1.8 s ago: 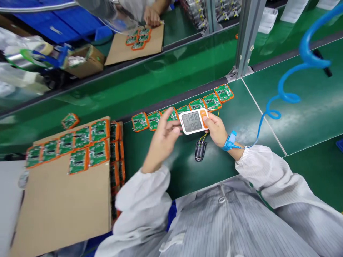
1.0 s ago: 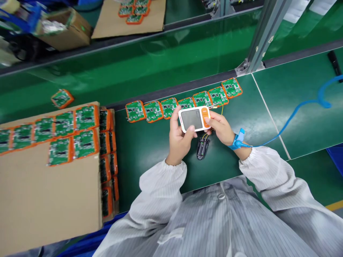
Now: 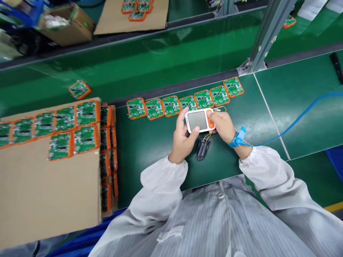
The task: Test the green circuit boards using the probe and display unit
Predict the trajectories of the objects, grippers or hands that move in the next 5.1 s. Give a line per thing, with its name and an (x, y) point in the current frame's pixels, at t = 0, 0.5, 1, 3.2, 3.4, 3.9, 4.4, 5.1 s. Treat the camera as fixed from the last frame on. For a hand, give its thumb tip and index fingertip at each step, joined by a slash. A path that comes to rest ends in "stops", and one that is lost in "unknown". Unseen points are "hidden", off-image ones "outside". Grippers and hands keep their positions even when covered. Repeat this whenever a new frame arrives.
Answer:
orange and white display unit with green circuit board: (200, 120) (192, 119) (191, 119) (45, 149) stops
orange and white display unit with green circuit board: (79, 89) (79, 89) (79, 89) (127, 63) (155, 87) (194, 108) (196, 113) (196, 116)
yellow-wired probe with black battery holder: (204, 143) (205, 144) (201, 147) (200, 148) (199, 149) (202, 149) (203, 149) (203, 142)
left hand: (199, 128)/(187, 108) (188, 122)/(184, 107) (185, 123)/(188, 119) (128, 52)/(125, 58) (133, 81)/(144, 85) (180, 110)/(190, 110) (184, 118)/(189, 115) (205, 132)/(184, 103)
right hand: (205, 110)/(208, 125) (207, 110)/(205, 113) (206, 114)/(203, 115) (200, 118)/(198, 117) (200, 117)/(199, 116) (204, 115)/(203, 118) (209, 108)/(203, 114) (213, 106)/(211, 120)

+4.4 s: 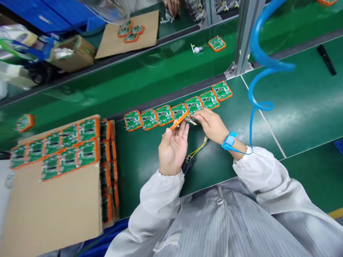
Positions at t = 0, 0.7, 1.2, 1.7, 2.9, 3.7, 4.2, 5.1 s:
yellow-wired probe with black battery holder: (193, 155) (191, 148) (188, 149) (189, 150) (188, 149) (189, 149) (188, 149) (191, 146)
left hand: (168, 126)/(175, 123) (190, 138)/(170, 112) (192, 137)/(174, 113) (193, 137)/(173, 114) (192, 138)/(170, 112) (191, 137)/(170, 112) (188, 136)/(166, 111) (189, 135)/(174, 113)
right hand: (194, 114)/(191, 120) (197, 112)/(200, 126) (190, 116)/(190, 126) (191, 120)/(192, 128) (189, 120)/(187, 125) (191, 122)/(190, 127) (187, 129)/(187, 127) (199, 111)/(199, 111)

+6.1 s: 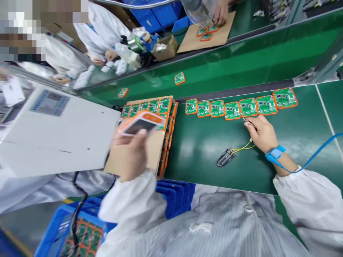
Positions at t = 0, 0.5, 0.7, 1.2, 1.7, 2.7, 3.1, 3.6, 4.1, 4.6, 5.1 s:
orange and white display unit with green circuit board: (141, 124) (126, 125) (128, 124) (132, 124) stops
orange and white display unit with green circuit board: (180, 79) (180, 79) (180, 79) (197, 72) (226, 62) (248, 109) (241, 110) (246, 112) (246, 113) (249, 114) (252, 117)
yellow-wired probe with black battery holder: (234, 151) (233, 152) (232, 152) (234, 151) (238, 147) (237, 151) (235, 151) (236, 153) (239, 151) (239, 152) (244, 144)
left hand: (145, 129)/(134, 121) (128, 132)/(125, 126) (126, 133)/(120, 127) unknown
right hand: (247, 124)/(244, 121) (246, 124)/(244, 122) (245, 124)/(243, 122) (244, 124)/(241, 124) (247, 118)/(242, 119) (255, 113)/(247, 116) (244, 125)/(244, 124) (244, 121)/(244, 121) (252, 114)/(248, 115) (254, 114)/(246, 116) (260, 111)/(251, 122)

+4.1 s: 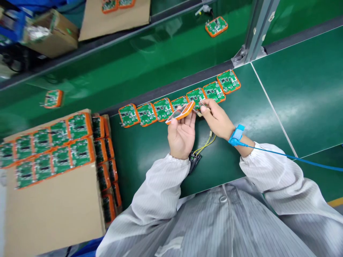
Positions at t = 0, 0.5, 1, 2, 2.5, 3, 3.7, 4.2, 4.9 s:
orange and white display unit with green circuit board: (181, 112) (185, 114) (187, 118) (191, 107) (194, 110) (193, 111) (192, 117) (185, 119) (183, 121)
orange and white display unit with green circuit board: (53, 99) (53, 99) (53, 99) hidden hidden (149, 104) (167, 136) stops
yellow-wired probe with black battery holder: (197, 153) (198, 154) (197, 146) (191, 130) (189, 124) (197, 139) (198, 142) (196, 143) (195, 144)
left hand: (173, 116)/(184, 110) (179, 118)/(187, 107) (197, 132)/(178, 100) unknown
right hand: (198, 108)/(196, 109) (200, 108)/(195, 111) (200, 104)/(199, 117) (201, 101)/(198, 113) (200, 100)/(200, 114) (204, 101)/(201, 113) (201, 106)/(198, 116) (193, 113)/(197, 122) (193, 119)/(194, 124)

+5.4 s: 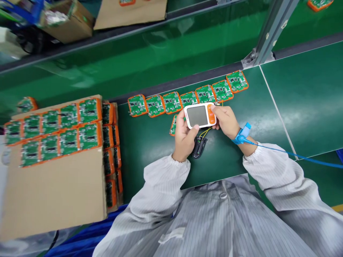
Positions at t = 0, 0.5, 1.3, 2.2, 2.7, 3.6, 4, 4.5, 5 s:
orange and white display unit with green circuit board: (200, 115) (191, 114) outside outside (10, 157) stops
orange and white display unit with green circuit board: (175, 125) (175, 125) (175, 125) (175, 125) (175, 125) (179, 109) (188, 113) (186, 114) (192, 116)
yellow-wired probe with black battery holder: (202, 139) (199, 144) (199, 148) (201, 147) (199, 149) (197, 152) (200, 151) stops
left hand: (198, 125)/(189, 107) (180, 115)/(185, 113) outside outside unknown
right hand: (209, 102)/(210, 120) (208, 107)/(203, 108) (204, 115)/(205, 115) (205, 116)/(206, 116) (204, 114)/(205, 116) (199, 115)/(200, 120) (200, 113)/(198, 116) (205, 109)/(200, 112) (207, 106)/(201, 104)

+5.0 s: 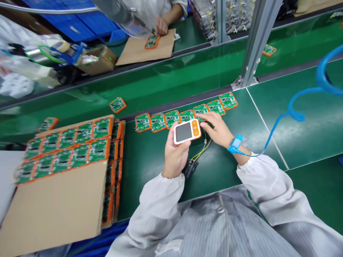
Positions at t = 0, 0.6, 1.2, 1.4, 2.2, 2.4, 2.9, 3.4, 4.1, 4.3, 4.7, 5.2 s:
orange and white display unit with green circuit board: (187, 131) (192, 129) (194, 127) (195, 126) (197, 126) (197, 128) (196, 127) (192, 126) (197, 129) (190, 130) (186, 132) (65, 176)
orange and white display unit with green circuit board: (118, 105) (128, 92) (133, 85) (135, 84) (185, 144) stops
yellow-wired probe with black battery holder: (195, 160) (192, 151) (191, 146) (192, 148) (195, 150) (195, 151) (195, 149) (194, 149) (194, 153) (194, 154) (193, 158) (192, 161)
left hand: (190, 140)/(178, 123) (142, 79)/(136, 80) unknown
right hand: (200, 122)/(196, 120) (200, 122)/(196, 129) (201, 120)/(198, 127) (201, 120)/(198, 126) (205, 120)/(201, 125) (204, 121)/(200, 126) (203, 121)/(200, 126) (197, 130)/(195, 127) (206, 118)/(204, 132) (203, 121)/(202, 120) (200, 128)/(198, 128) (197, 134)/(198, 134)

